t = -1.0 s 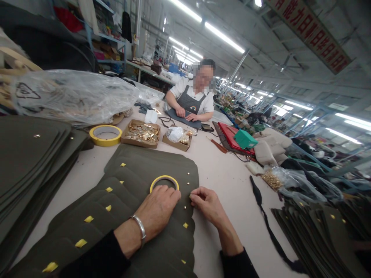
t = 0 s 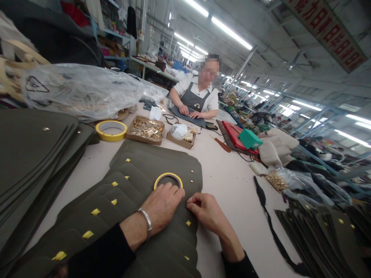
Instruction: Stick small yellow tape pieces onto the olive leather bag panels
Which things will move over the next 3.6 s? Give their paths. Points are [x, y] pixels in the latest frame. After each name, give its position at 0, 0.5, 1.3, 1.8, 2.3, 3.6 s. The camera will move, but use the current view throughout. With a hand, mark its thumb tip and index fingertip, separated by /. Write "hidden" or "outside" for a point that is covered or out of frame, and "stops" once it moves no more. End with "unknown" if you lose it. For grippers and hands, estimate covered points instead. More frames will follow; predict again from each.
left hand: [175, 199]/[179, 203] [175, 199]/[180, 203] [181, 196]/[189, 188] [180, 198]/[188, 189] [180, 199]/[183, 205] [172, 199]/[177, 203]
right hand: [191, 205]/[188, 209] [193, 207]/[187, 210] [193, 196]/[186, 194] [189, 198]/[185, 201] [191, 191]/[190, 195] [193, 185]/[188, 186]

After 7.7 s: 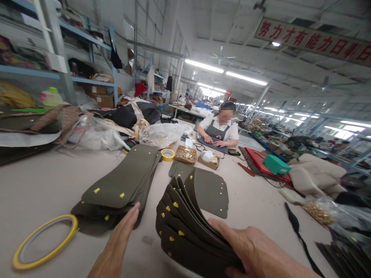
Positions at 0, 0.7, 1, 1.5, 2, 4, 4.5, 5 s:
thick stack of olive leather panels: [194, 232] [214, 257] [215, 263] [222, 270] [225, 273] [212, 265] [265, 258] outside
left hand: [147, 257]/[134, 211] [178, 253]/[174, 196] [186, 267]/[182, 210] [207, 273]/[219, 243] outside/[222, 247] unknown
right hand: [230, 269]/[205, 237] [241, 277]/[219, 238] [240, 273]/[224, 233] outside/[247, 245] [303, 276]/[294, 271] outside/[285, 258] outside/[304, 266] outside

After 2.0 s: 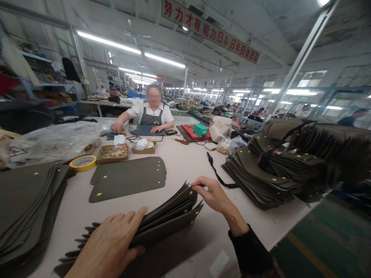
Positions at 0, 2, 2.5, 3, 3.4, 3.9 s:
thick stack of olive leather panels: [145, 228] [144, 231] [180, 196] [257, 161] [268, 168] [269, 167]
right hand: [193, 190]/[190, 191] [182, 218]/[194, 187] [192, 214]/[203, 184] [290, 169]/[296, 163] [291, 170]/[300, 169] [290, 168]/[303, 170]

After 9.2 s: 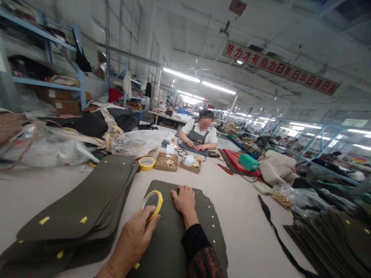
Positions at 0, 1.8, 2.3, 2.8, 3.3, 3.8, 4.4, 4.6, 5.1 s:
thin yellow tape roll: [152, 207] [199, 241] [195, 253] [193, 253] [192, 253] [197, 248] [208, 262] [203, 261] [201, 254]
left hand: [157, 217]/[157, 213] [214, 257]/[215, 267] [206, 274]/outside outside outside [207, 270]/[216, 264] outside/[223, 261] outside outside
right hand: [173, 192]/[177, 189] [225, 263]/[222, 270] [232, 274]/outside outside outside outside outside outside [228, 255]/[229, 263]

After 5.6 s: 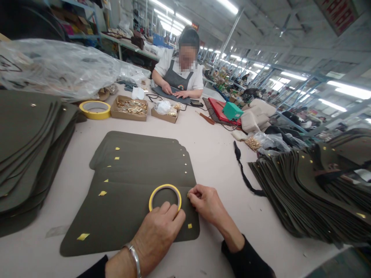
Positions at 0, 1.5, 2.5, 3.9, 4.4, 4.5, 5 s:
thin yellow tape roll: [165, 200] [164, 205] [166, 197] [163, 199] [165, 195] [165, 193] [166, 186]
small yellow tape piece: [188, 195] hidden [192, 213] stops
left hand: [176, 221]/[177, 224] [177, 220]/[184, 202] [177, 219]/[177, 221] [176, 210]/[182, 188] [178, 207]/[181, 208] [179, 202]/[180, 207] [177, 202]/[179, 205]
right hand: [191, 195]/[189, 199] [187, 217]/[180, 221] [192, 196]/[190, 200] [190, 206]/[182, 203] [192, 208]/[185, 212] [191, 204]/[185, 207] [190, 181]/[190, 185]

